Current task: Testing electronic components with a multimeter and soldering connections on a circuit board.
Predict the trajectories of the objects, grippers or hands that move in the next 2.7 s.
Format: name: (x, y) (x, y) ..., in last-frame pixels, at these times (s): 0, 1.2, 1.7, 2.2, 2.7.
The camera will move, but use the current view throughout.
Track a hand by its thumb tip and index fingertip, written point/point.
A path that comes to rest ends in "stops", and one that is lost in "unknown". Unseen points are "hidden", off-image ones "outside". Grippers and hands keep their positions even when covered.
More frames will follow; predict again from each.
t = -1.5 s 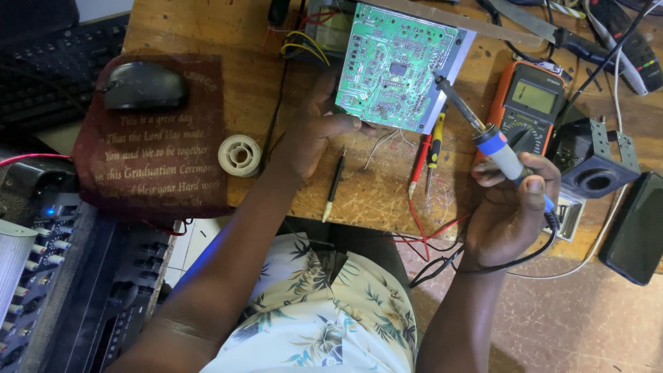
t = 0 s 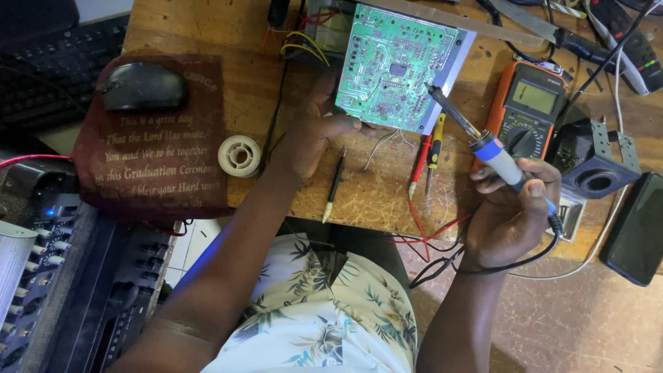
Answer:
blue and grey soldering iron: (492, 152) (495, 151) (493, 155) (495, 151) (505, 157)
right hand: (534, 184)/(519, 167) (538, 183)/(523, 166) (535, 185)/(521, 169) (540, 183)/(523, 164) (549, 190)/(532, 171)

